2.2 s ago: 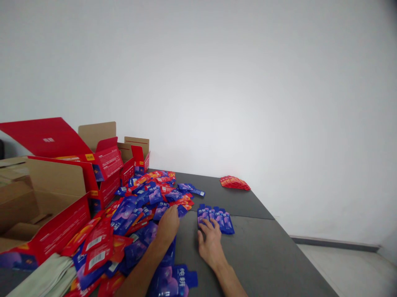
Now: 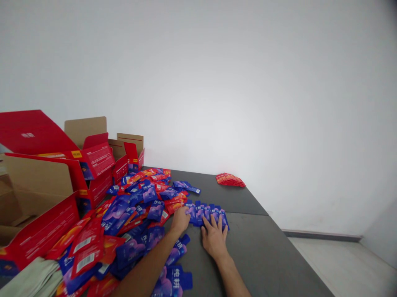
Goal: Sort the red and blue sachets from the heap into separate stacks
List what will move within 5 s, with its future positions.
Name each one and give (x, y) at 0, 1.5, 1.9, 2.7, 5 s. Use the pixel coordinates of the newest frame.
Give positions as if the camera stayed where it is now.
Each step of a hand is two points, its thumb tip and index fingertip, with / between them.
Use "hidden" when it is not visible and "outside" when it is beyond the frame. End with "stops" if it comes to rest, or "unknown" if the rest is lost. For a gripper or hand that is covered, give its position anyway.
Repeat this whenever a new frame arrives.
blue sachet: (190, 189) (190, 189) (190, 189) (189, 185) (157, 224)
left hand: (189, 215)/(191, 210) (193, 219)/(196, 217) (190, 215)/(193, 212) (185, 187)/(184, 178) unknown
right hand: (205, 228)/(203, 216) (208, 230)/(207, 217) (204, 219)/(202, 209) (193, 193)/(193, 187) (166, 242)/(159, 232)

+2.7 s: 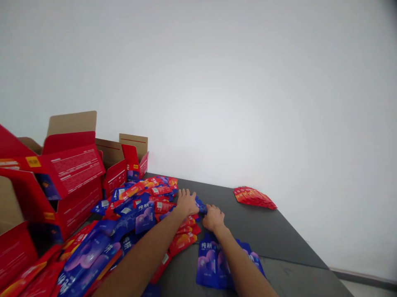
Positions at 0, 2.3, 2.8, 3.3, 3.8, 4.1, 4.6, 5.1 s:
blue sachet: (201, 207) outside outside outside outside outside (210, 284) (203, 279)
blue sachet: (186, 200) hidden (159, 253) (167, 258) (174, 262) (178, 265) stops
right hand: (206, 219)/(206, 208) outside outside/(188, 291) outside outside outside outside/(228, 272) outside/(237, 268)

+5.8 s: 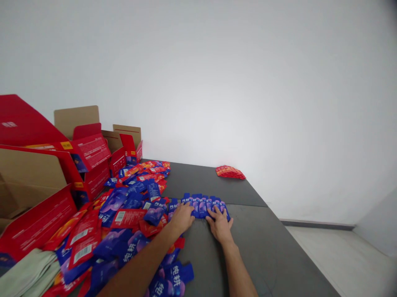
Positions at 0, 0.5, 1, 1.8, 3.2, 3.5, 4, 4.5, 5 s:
blue sachet: (174, 207) (174, 207) (172, 205) (191, 206) (206, 204) stops
blue sachet: (155, 212) (155, 212) (155, 212) (155, 212) (155, 212) (155, 212) (160, 211) (170, 201) (185, 205)
left hand: (193, 218)/(196, 210) (193, 216)/(195, 209) (183, 213)/(179, 205) (188, 205)/(186, 200) (221, 218)/(220, 208) (203, 220)/(204, 212) (161, 213)/(162, 209) (168, 207)/(168, 204) (185, 219)/(182, 222)
right hand: (209, 217)/(208, 210) (209, 215)/(208, 208) (204, 213)/(200, 205) (195, 211)/(197, 204) (226, 220)/(223, 207) (216, 218)/(210, 208) (180, 219)/(172, 218) (175, 222)/(175, 213) (185, 215)/(182, 222)

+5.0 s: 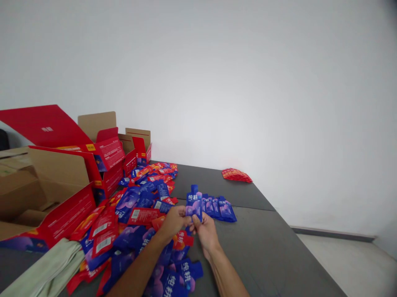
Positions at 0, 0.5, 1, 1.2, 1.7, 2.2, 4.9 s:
blue sachet: (194, 205) (188, 216) (189, 234) (190, 235) (201, 214) (221, 204) (217, 206)
left hand: (195, 218)/(191, 220) (187, 206)/(189, 207) (192, 214)/(190, 221) (193, 212)/(192, 219) (201, 217)/(195, 208) (216, 213)/(220, 202) unknown
right hand: (194, 214)/(191, 221) (190, 219)/(185, 230) (195, 212)/(195, 218) (197, 211)/(197, 217) (205, 210)/(208, 211) (223, 215)/(222, 205) (195, 235)/(188, 228)

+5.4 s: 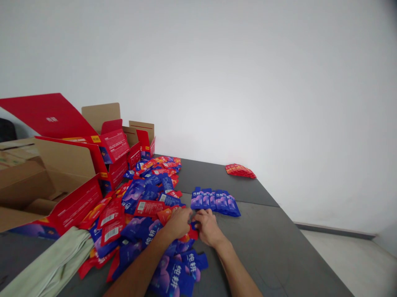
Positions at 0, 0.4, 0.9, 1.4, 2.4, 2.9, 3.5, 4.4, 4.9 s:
blue sachet: (194, 223) (194, 223) (195, 229) (201, 227) (197, 212) (211, 198) (215, 197) (213, 199) (212, 198)
red sachet: (187, 235) (187, 235) (190, 223) (195, 243) stops
left hand: (184, 224)/(192, 217) (189, 222)/(191, 223) (195, 208)/(197, 213) (201, 204)/(201, 205) (194, 196)/(189, 203) (209, 212)/(209, 197) (211, 207)/(214, 197) (211, 210)/(212, 200) (212, 224)/(214, 227)
right hand: (200, 226)/(192, 222) (201, 227)/(195, 225) (203, 209)/(203, 207) (203, 209)/(202, 214) (201, 213)/(203, 219) (215, 206)/(216, 199) (224, 209)/(222, 199) (222, 211)/(219, 202) (222, 211)/(217, 203)

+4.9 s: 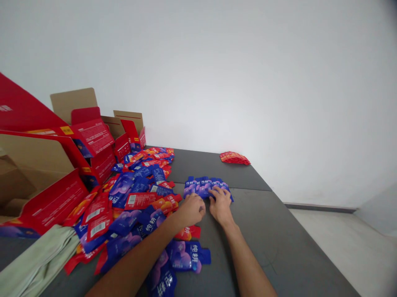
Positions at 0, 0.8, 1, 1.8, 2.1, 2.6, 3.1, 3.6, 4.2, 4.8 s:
blue sachet: (187, 256) (187, 256) (187, 256) (189, 225) (183, 215) (176, 211) (180, 202) (193, 187) stops
left hand: (204, 212)/(206, 214) (193, 227)/(194, 223) (192, 227)/(195, 220) (192, 208)/(191, 208) (187, 196)/(185, 197) (178, 185)/(177, 194) (181, 188)/(180, 194) (189, 202)/(192, 188) (190, 195)/(195, 184) (191, 195)/(195, 188)
right hand: (214, 199)/(209, 191) (206, 200)/(201, 196) (203, 199)/(198, 200) (202, 195)/(198, 204) (193, 204)/(196, 213) (186, 211)/(191, 219) (188, 210)/(189, 217) (198, 198)/(200, 190) (202, 194)/(202, 187) (202, 196)/(203, 189)

